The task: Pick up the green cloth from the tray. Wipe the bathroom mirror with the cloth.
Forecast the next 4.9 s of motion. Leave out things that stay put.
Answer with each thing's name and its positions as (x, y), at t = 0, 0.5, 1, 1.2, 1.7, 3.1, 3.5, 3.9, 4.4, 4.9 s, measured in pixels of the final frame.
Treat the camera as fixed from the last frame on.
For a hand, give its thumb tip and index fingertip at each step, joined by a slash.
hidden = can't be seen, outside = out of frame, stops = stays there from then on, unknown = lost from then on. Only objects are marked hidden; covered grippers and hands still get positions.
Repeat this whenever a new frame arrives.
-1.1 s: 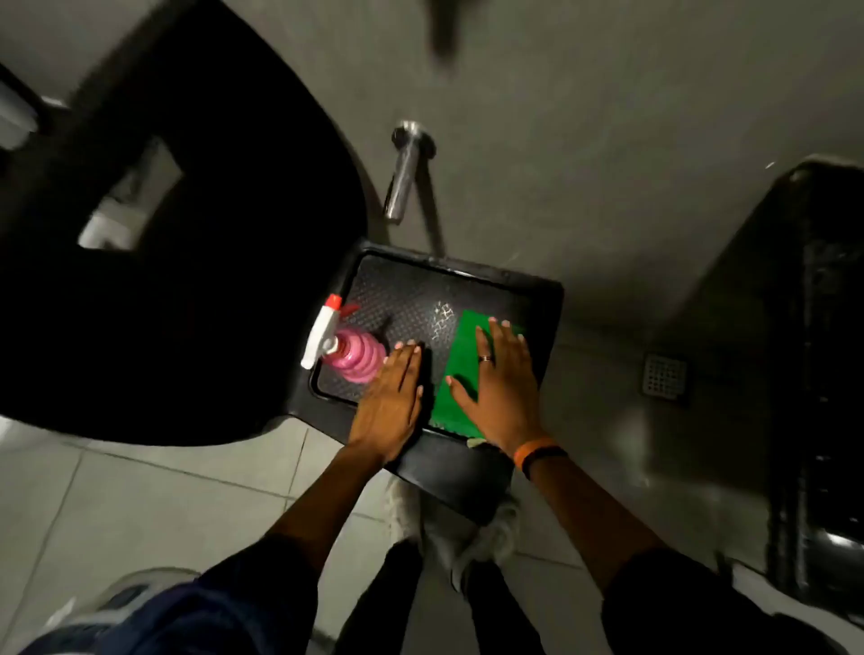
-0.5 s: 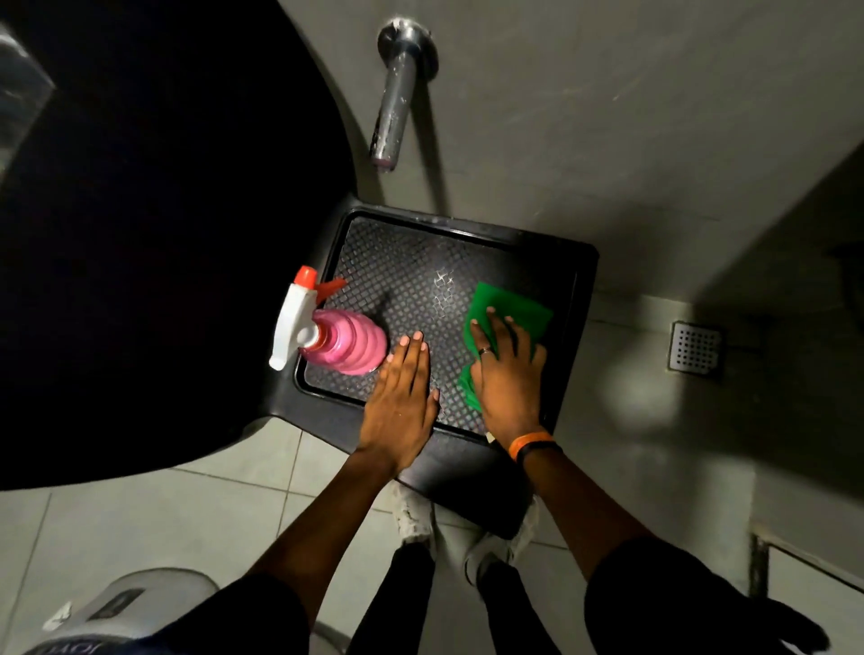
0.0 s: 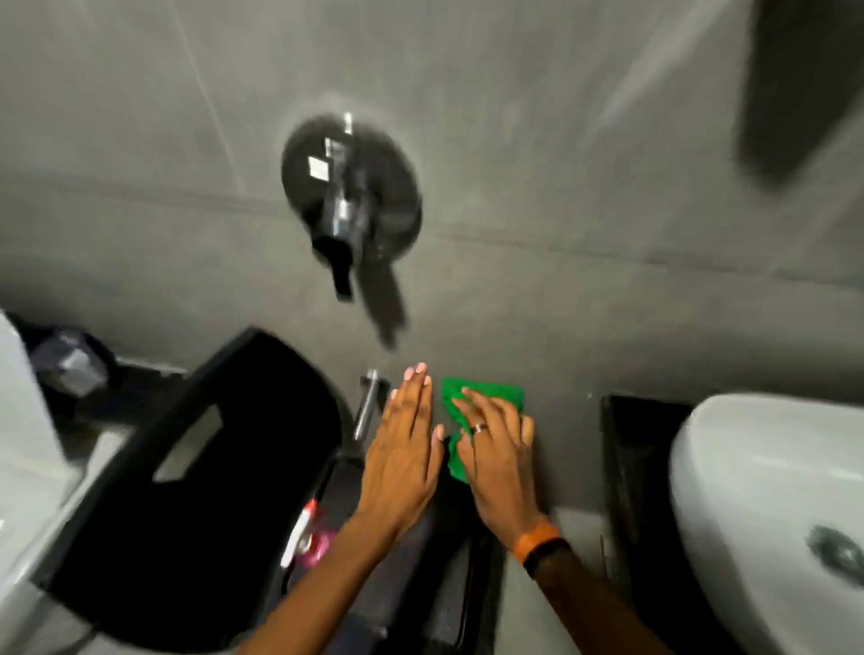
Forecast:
green cloth: (479, 421) hidden hidden hidden hidden hidden hidden outside outside outside

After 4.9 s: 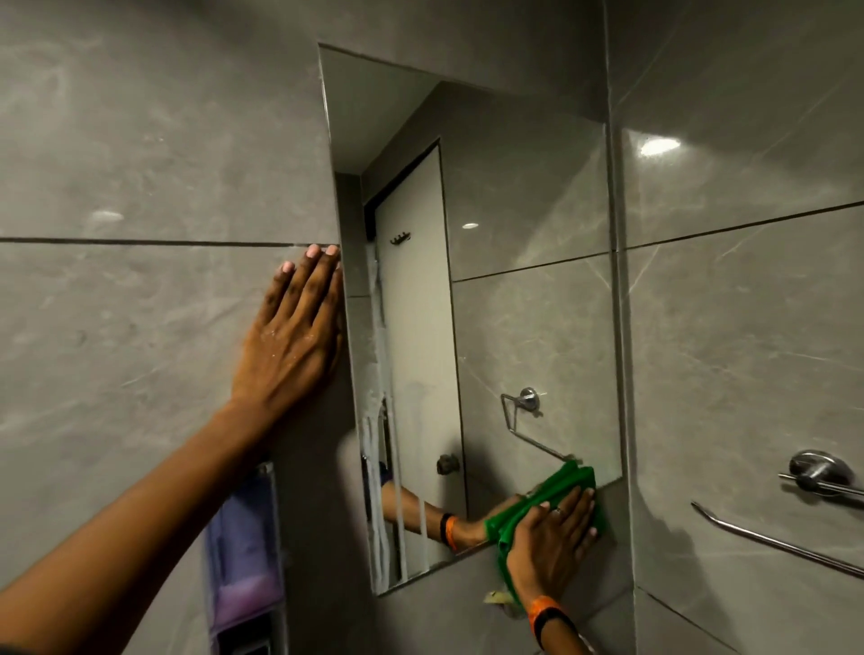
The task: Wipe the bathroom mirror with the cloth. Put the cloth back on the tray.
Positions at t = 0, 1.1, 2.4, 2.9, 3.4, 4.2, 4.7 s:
green cloth: (543, 529) (407, 423) (370, 121) (405, 399) (426, 537) outside outside
left hand: (341, 321)/(335, 261) (321, 314)/(316, 250) (264, 256)/(254, 189) (262, 299)/(261, 234) (263, 359)/(269, 295) outside unknown
right hand: (544, 508)/(575, 493) (379, 415)/(425, 378) (323, 103)/(353, 40) (361, 394)/(392, 344) (383, 576)/(409, 523) outside outside

